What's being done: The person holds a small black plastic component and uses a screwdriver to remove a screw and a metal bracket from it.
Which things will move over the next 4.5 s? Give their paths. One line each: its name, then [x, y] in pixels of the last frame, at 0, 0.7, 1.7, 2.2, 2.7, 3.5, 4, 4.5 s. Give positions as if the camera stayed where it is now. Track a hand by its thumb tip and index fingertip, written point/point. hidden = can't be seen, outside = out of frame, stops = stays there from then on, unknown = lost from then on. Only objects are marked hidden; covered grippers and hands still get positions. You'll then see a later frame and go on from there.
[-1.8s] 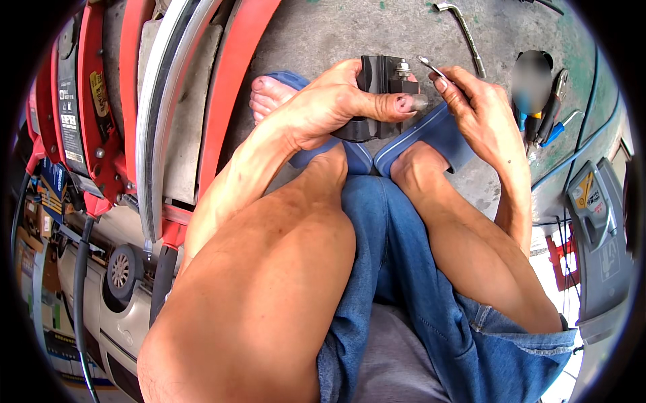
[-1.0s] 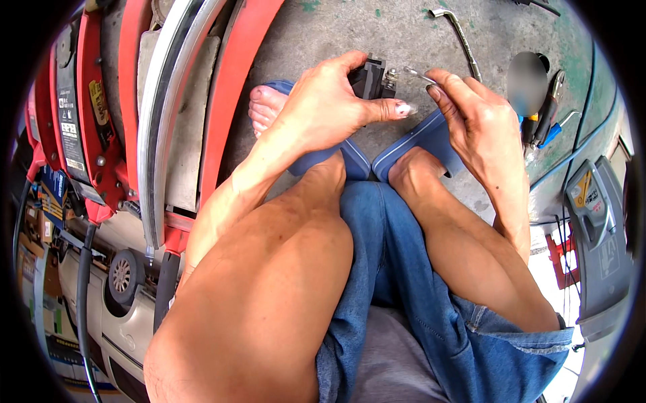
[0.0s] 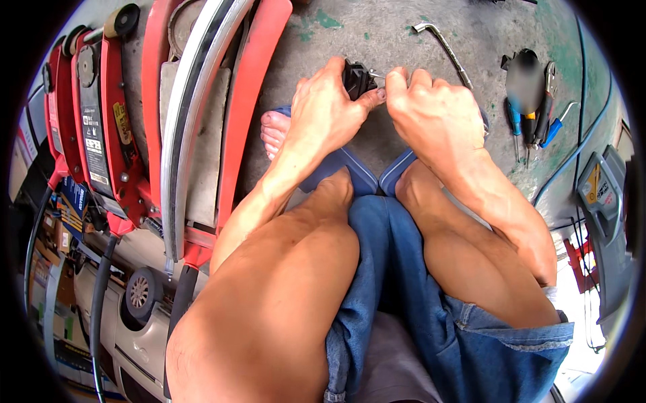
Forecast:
black plastic component with metal bolt: [356, 82] [350, 81] [344, 87] [333, 94] [357, 128] [371, 124] [369, 109] [370, 127]
small silver wrench: [381, 77] [374, 77] [373, 75] [370, 82] [394, 112] [429, 79] [404, 100] [416, 104]
left hand: [376, 95]/[344, 82] [376, 97]/[342, 85] [371, 100]/[340, 86] [359, 110]/[336, 88] [394, 158]/[377, 124] [409, 161]/[396, 121] [401, 135]/[362, 116] [404, 172]/[401, 129]
right hand: [403, 98]/[412, 81] [395, 93]/[402, 89] [396, 84]/[400, 78] [373, 86]/[387, 81] [408, 115]/[422, 113] [425, 90]/[429, 76] [433, 111]/[431, 100] [418, 100]/[423, 96]

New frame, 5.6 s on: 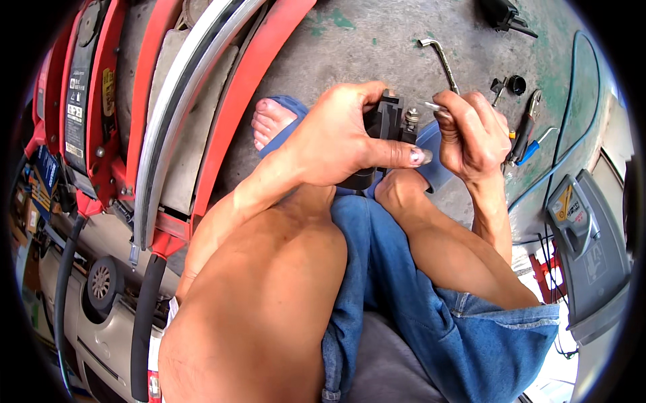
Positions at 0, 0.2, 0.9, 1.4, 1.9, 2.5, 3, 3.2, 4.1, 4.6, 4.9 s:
black plastic component with metal bolt: [385, 126] [380, 115] [378, 98] [375, 97] [381, 143] [381, 117] [376, 100] [380, 104] [388, 145] [396, 130] [389, 121]
small silver wrench: [435, 107] [424, 110] [415, 94] [419, 96] [426, 131] [438, 105] [420, 104] [424, 102] [433, 137] [447, 93] [434, 109]
left hand: [410, 160]/[395, 129] [402, 146]/[374, 118] [401, 127]/[364, 97] [405, 123]/[372, 88] [401, 192]/[405, 144] [416, 160]/[403, 131] [401, 127]/[365, 103] [405, 132]/[366, 105] [408, 189]/[399, 150] [418, 172]/[416, 139] [424, 155]/[411, 130]
right hand: [436, 106]/[440, 100] [435, 119]/[442, 109] [451, 117]/[433, 90] [444, 124]/[434, 87] [423, 122]/[429, 105] [438, 102]/[445, 97] [441, 113]/[439, 97] [440, 113]/[442, 95] [425, 125]/[434, 114] [436, 90]/[445, 90] [441, 112]/[450, 101]

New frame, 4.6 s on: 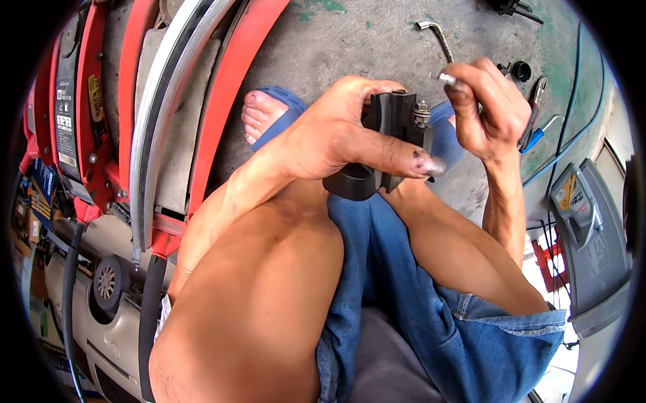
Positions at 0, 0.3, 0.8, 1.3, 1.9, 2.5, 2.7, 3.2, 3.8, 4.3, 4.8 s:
black plastic component with metal bolt: [391, 123] [383, 112] [378, 100] [386, 128] [378, 100] [381, 121] [386, 118] [379, 97] [382, 131] [383, 109] [389, 125]
small silver wrench: [446, 80] [432, 97] [423, 92] [444, 94] [421, 98] [441, 81] [435, 98] [423, 96] [428, 113] [435, 102] [435, 108]
left hand: [416, 170]/[413, 131] [422, 150]/[408, 121] [398, 132]/[365, 104] [411, 191]/[419, 139] [399, 131]/[364, 101] [405, 174]/[414, 134] [423, 164]/[411, 130] [400, 129]/[365, 99] [403, 189]/[414, 139] [414, 148]/[388, 120] [409, 164]/[406, 127]
right hand: [434, 77]/[444, 76] [440, 100]/[449, 89] [438, 104]/[444, 95] [427, 96]/[435, 91] [436, 106]/[445, 94] [426, 87]/[435, 86] [436, 101]/[452, 94] [439, 105]/[446, 90] [414, 106]/[424, 95] [445, 111]/[457, 97] [413, 105]/[419, 100]

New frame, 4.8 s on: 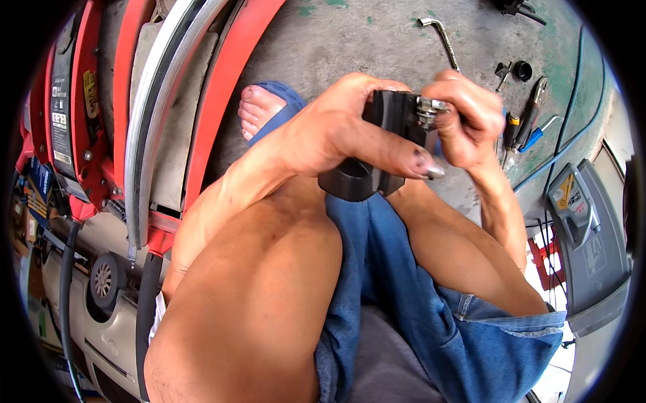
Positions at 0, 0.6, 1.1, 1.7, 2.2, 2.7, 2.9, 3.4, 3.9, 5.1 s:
black plastic component with metal bolt: [391, 121] [384, 105] [384, 114] [383, 103] [380, 87] [385, 91] [385, 119] [387, 102] [384, 87] [379, 83]
small silver wrench: [437, 105] [439, 96] [426, 96] [438, 95] [428, 93] [430, 88] [430, 101] [436, 87] [427, 87] [433, 85]
left hand: [411, 160]/[407, 124] [414, 142]/[391, 117] [410, 151]/[392, 119] [411, 139]/[392, 114] [402, 116]/[364, 91] [403, 122]/[366, 96] [417, 159]/[412, 128] [426, 140]/[412, 111] [399, 121]/[375, 95] [406, 113]/[373, 71]
right hand: [416, 102]/[421, 97] [448, 102]/[460, 93] [415, 98]/[424, 93] [444, 102]/[459, 97] [444, 104]/[453, 88] [437, 93]/[451, 85] [417, 100]/[425, 93] [440, 93]/[450, 83] [437, 95]/[449, 82] [443, 97]/[459, 82]

